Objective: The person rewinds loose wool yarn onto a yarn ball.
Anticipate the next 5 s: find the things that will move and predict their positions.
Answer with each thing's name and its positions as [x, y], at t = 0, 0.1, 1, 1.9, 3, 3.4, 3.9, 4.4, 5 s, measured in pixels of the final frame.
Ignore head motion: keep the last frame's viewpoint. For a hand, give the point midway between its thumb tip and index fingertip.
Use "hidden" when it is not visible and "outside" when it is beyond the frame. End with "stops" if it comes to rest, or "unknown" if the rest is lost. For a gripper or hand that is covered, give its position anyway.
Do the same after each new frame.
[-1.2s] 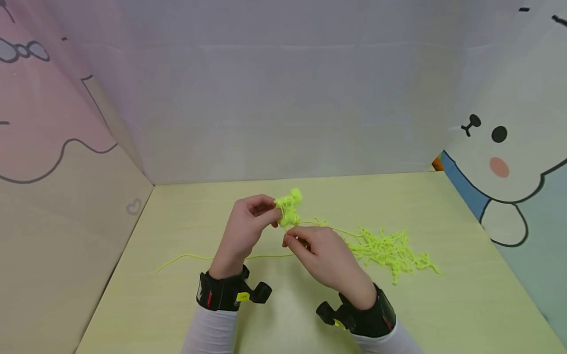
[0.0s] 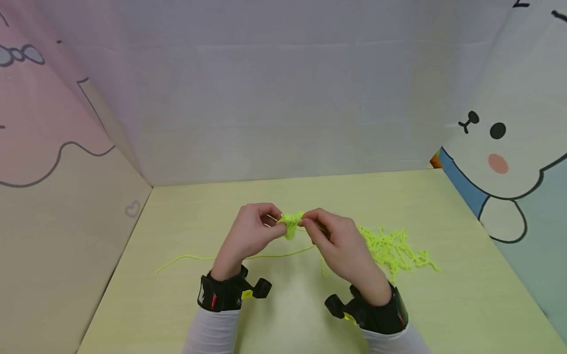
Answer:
neon yellow yarn ball: [291, 223] [290, 218] [288, 214] [291, 217] [301, 217] [296, 218] [296, 213] [303, 234] [290, 207]
left hand: [283, 225] [281, 220] [280, 213] [283, 218] [299, 205] [308, 216] [298, 211] [306, 230] [291, 204]
right hand: [300, 225] [296, 229] [293, 236] [303, 221] [299, 233] [304, 229] [303, 229] [310, 223] [296, 221]

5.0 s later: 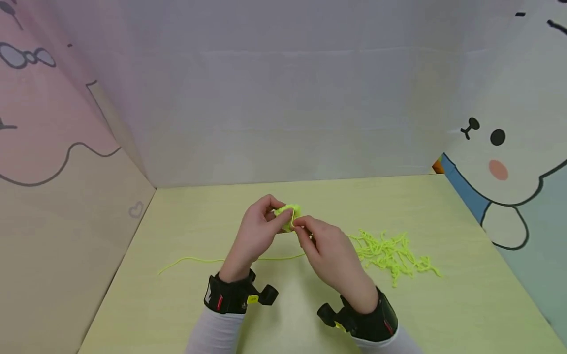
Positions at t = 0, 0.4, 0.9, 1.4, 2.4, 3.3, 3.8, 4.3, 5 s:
neon yellow yarn ball: [289, 215] [294, 213] [295, 220] [291, 246] [283, 209] [287, 230] [278, 209] [282, 209] [293, 231]
loose neon yellow yarn: [390, 254] [390, 255] [389, 256] [391, 257] [388, 257] [401, 262] [392, 262] [391, 261] [402, 260]
left hand: [290, 213] [289, 205] [294, 216] [293, 242] [278, 206] [289, 229] [276, 207] [276, 207] [291, 228]
right hand: [293, 229] [289, 239] [292, 238] [300, 231] [286, 238] [294, 216] [283, 237] [280, 240] [301, 228]

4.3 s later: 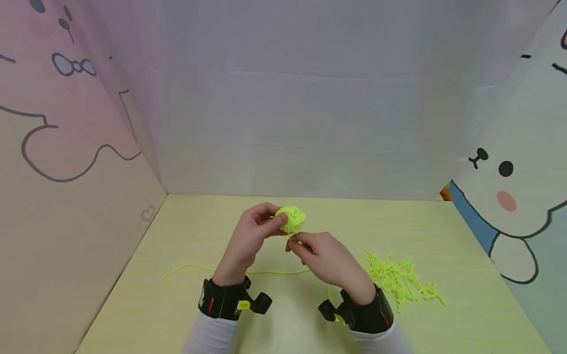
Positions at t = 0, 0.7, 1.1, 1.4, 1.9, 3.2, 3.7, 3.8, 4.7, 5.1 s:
neon yellow yarn ball: [291, 219] [301, 242] [304, 244] [301, 237] [299, 223] [299, 238] [299, 231] [298, 230] [297, 220] [298, 229]
loose neon yellow yarn: [396, 278] [407, 278] [407, 278] [406, 278] [399, 277] [412, 279] [415, 281] [415, 279] [394, 276] [403, 276]
left hand: [286, 217] [299, 239] [302, 243] [301, 236] [294, 224] [296, 234] [297, 230] [297, 229] [291, 217] [293, 225]
right hand: [288, 249] [308, 239] [311, 231] [309, 232] [297, 247] [308, 229] [305, 224] [306, 227] [293, 250] [301, 245]

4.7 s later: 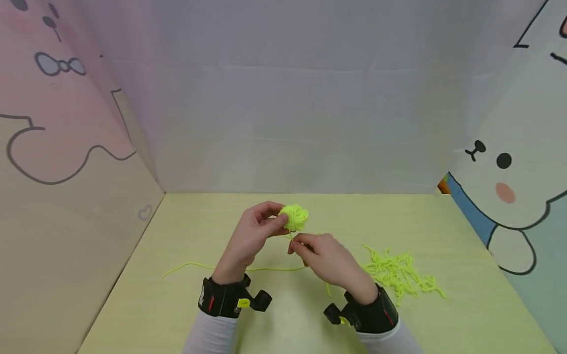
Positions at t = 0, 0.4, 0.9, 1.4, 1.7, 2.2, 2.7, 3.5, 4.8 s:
neon yellow yarn ball: [294, 217] [295, 227] [301, 242] [298, 236] [291, 222] [290, 211] [292, 217] [304, 246] [287, 208]
loose neon yellow yarn: [394, 272] [404, 272] [361, 268] [360, 269] [354, 270] [397, 273] [400, 274] [363, 270] [396, 273]
left hand: [288, 215] [290, 223] [297, 238] [296, 234] [290, 224] [284, 214] [286, 217] [299, 243] [279, 211]
right hand: [291, 249] [299, 243] [313, 228] [304, 221] [296, 224] [292, 244] [296, 245] [316, 221] [294, 255]

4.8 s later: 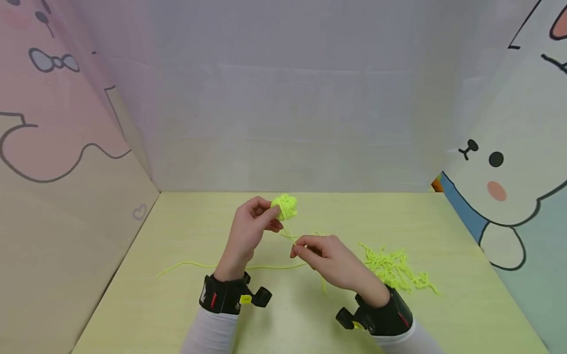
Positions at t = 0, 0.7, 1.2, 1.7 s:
neon yellow yarn ball: [284, 206] [298, 228] [302, 238] [297, 229]
loose neon yellow yarn: [392, 269] [404, 268] [366, 269] [366, 268]
left hand: [277, 209] [292, 223] [298, 233] [292, 228]
right hand: [292, 253] [303, 238] [316, 223] [309, 215]

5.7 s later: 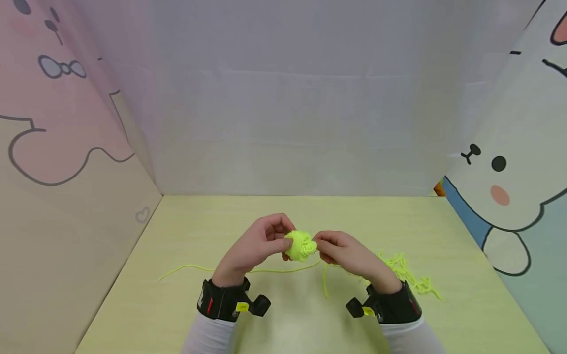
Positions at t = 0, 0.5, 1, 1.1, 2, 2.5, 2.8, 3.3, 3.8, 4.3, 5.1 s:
neon yellow yarn ball: [300, 245] [305, 249] [296, 228] [295, 223] [304, 232] [300, 240] [301, 246] [295, 228] [306, 220] [306, 217] [310, 237]
left hand: [293, 241] [297, 246] [290, 227] [288, 223] [306, 226] [303, 238] [305, 247] [297, 227] [302, 221] [300, 216] [305, 236]
right hand: [312, 247] [313, 231] [304, 244] [302, 250] [305, 245] [312, 248] [317, 237] [305, 232] [301, 240] [302, 244] [312, 228]

